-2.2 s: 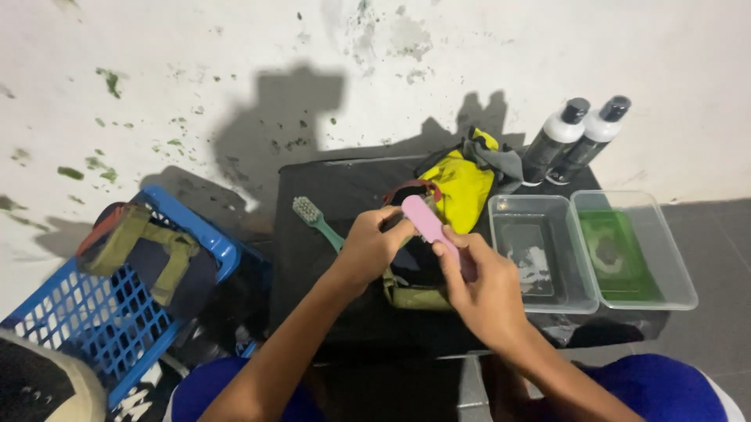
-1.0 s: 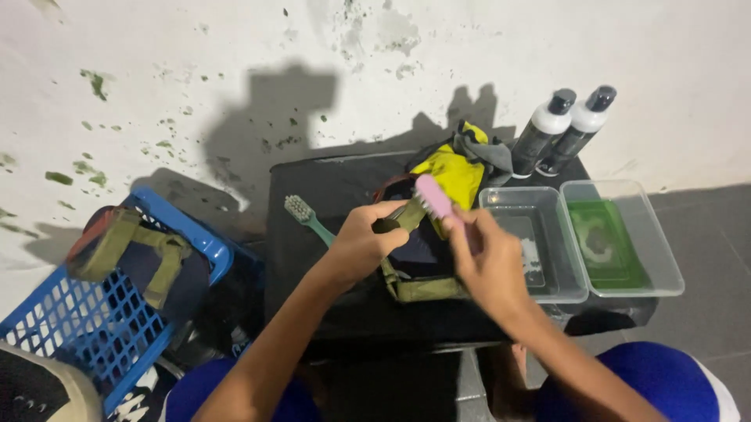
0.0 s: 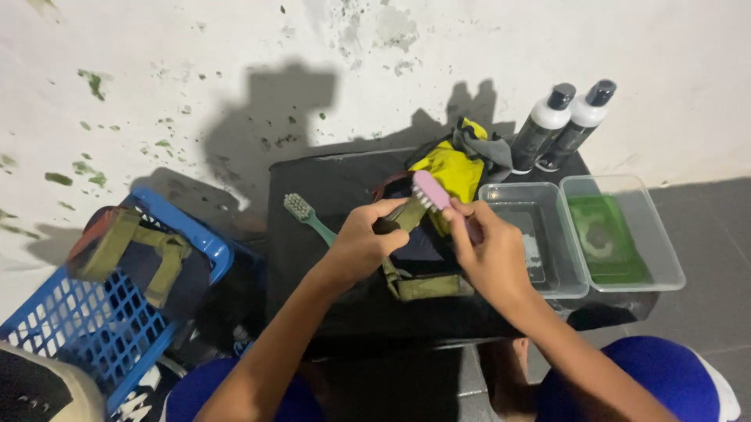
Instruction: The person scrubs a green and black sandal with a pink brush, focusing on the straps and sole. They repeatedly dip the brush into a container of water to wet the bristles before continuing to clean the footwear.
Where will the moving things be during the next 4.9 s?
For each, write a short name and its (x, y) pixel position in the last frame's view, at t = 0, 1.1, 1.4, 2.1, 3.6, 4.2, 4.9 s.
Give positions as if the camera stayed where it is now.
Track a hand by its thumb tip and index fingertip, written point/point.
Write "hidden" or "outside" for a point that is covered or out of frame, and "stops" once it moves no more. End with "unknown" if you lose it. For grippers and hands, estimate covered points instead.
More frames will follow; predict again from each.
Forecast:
pink scrub brush: (442, 203) (445, 207) (529, 211) (524, 238) (437, 241) (459, 223) (449, 235)
left hand: (416, 235)/(403, 196) (424, 239)/(417, 203) (418, 247)/(408, 223) (412, 254)/(405, 214) (408, 243)/(398, 211) (405, 241)/(397, 215) (417, 234)/(401, 211)
right hand: (446, 213)/(453, 216) (453, 218)/(456, 218) (532, 224)/(545, 213) (525, 245)/(540, 244) (439, 259)/(450, 249) (458, 242)/(471, 235) (451, 251)/(460, 244)

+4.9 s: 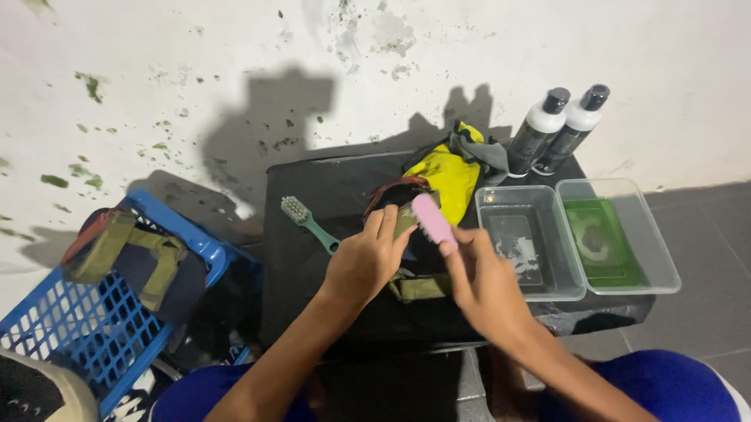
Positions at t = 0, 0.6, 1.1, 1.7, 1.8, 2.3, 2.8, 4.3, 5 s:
pink scrub brush: (441, 232) (456, 221) (449, 226) (442, 234) (450, 223) (525, 239) (471, 221) (443, 225) (438, 222)
left hand: (409, 232)/(393, 209) (407, 231)/(388, 207) (407, 231)/(388, 206) (405, 232)/(388, 206) (406, 231)/(389, 205) (410, 230)/(406, 214) (399, 217)/(389, 216) (386, 225)/(371, 223) (382, 225)/(363, 227)
right hand: (443, 248)/(452, 242) (460, 236)/(465, 228) (452, 243)/(458, 237) (447, 253)/(451, 247) (457, 237)/(462, 237) (529, 248)/(541, 253) (477, 235)/(483, 225) (446, 242)/(449, 239) (444, 238)/(443, 238)

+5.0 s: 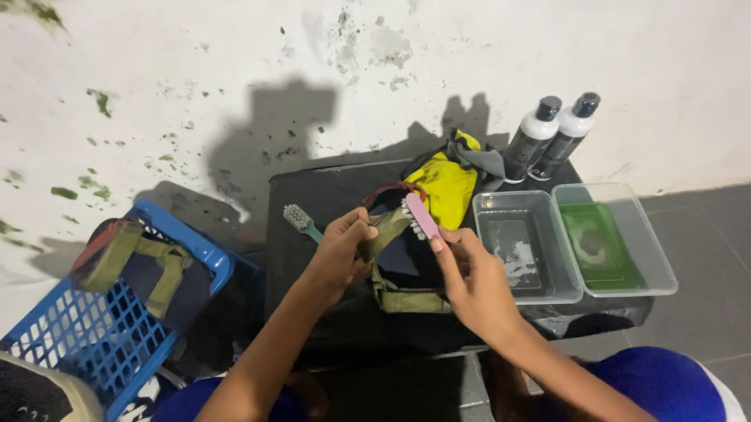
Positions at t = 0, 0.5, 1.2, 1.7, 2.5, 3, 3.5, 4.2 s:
pink scrub brush: (431, 229) (416, 243) (417, 239) (420, 234) (419, 228) (421, 227) (412, 245) (422, 232)
left hand: (377, 231)/(359, 234) (376, 231)/(360, 230) (376, 230)/(363, 238) (374, 226)/(368, 237) (378, 230)/(373, 234) stops
right hand: (437, 244)/(436, 244) (423, 259)/(424, 246) (423, 252)/(425, 245) (422, 247)/(428, 239) (426, 240)/(426, 230) (423, 238)/(427, 232) (415, 260)/(421, 250) (426, 244)/(428, 240)

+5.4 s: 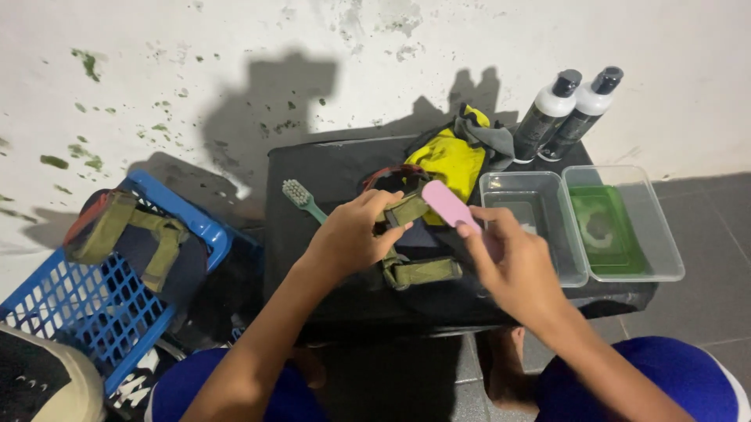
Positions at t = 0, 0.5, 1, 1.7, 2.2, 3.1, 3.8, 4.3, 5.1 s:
pink scrub brush: (459, 216) (441, 218) (420, 234) (433, 229) (454, 210) (427, 238) (528, 211) (518, 208) (437, 241)
right hand: (465, 234)/(469, 216) (445, 232)/(450, 218) (428, 248)/(428, 234) (441, 242)/(443, 231) (456, 222)/(463, 216) (440, 253)/(438, 242) (532, 222)/(546, 217) (519, 214)/(534, 211) (445, 257)/(443, 235)

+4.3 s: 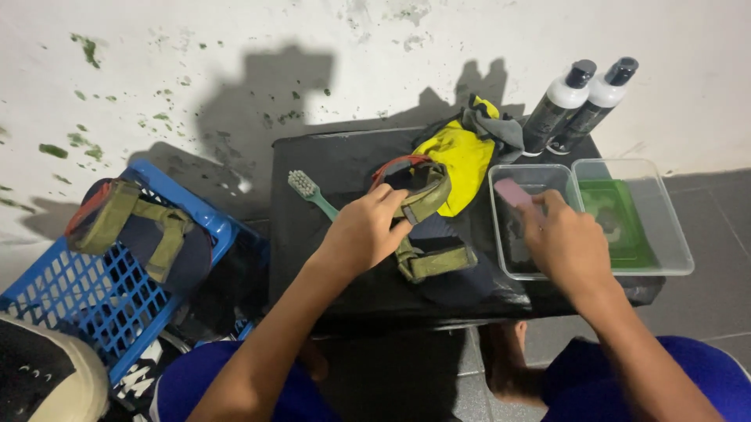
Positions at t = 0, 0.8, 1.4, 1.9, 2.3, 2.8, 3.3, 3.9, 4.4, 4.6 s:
pink scrub brush: (524, 203) (444, 234) (445, 224) (447, 217) (437, 229) (441, 219) (439, 225) (451, 211) (432, 233) (462, 204)
right hand: (526, 209)/(541, 206) (452, 250)/(451, 229) (453, 239)/(455, 227) (453, 230)/(457, 218) (446, 245)/(446, 229) (453, 233)/(453, 219) (453, 240)/(450, 225) (457, 230)/(461, 213) (441, 249)/(440, 235) (467, 218)/(473, 207)

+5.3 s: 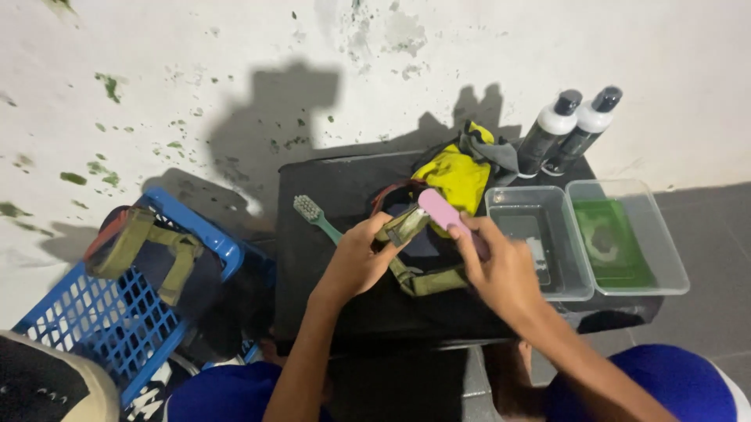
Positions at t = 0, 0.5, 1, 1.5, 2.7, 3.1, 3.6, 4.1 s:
pink scrub brush: (451, 222) (430, 247) (444, 232) (425, 254) (449, 233) (458, 226) (460, 221) (466, 211)
black sandal with green straps: (428, 250) (428, 249) (428, 251) (429, 249) (431, 253) (436, 269) stops
left hand: (398, 244)/(396, 227) (403, 243)/(399, 231) (407, 244)/(403, 236) (400, 254)/(402, 229) (419, 236)/(413, 210) (403, 225)/(396, 202) (405, 220)/(404, 202) (406, 213)/(407, 197)
right hand: (455, 236)/(458, 223) (438, 262)/(438, 251) (455, 243)/(458, 224) (433, 269)/(439, 247) (462, 256)/(459, 232) (471, 246)/(464, 234) (468, 239)/(466, 226) (473, 224)/(469, 219)

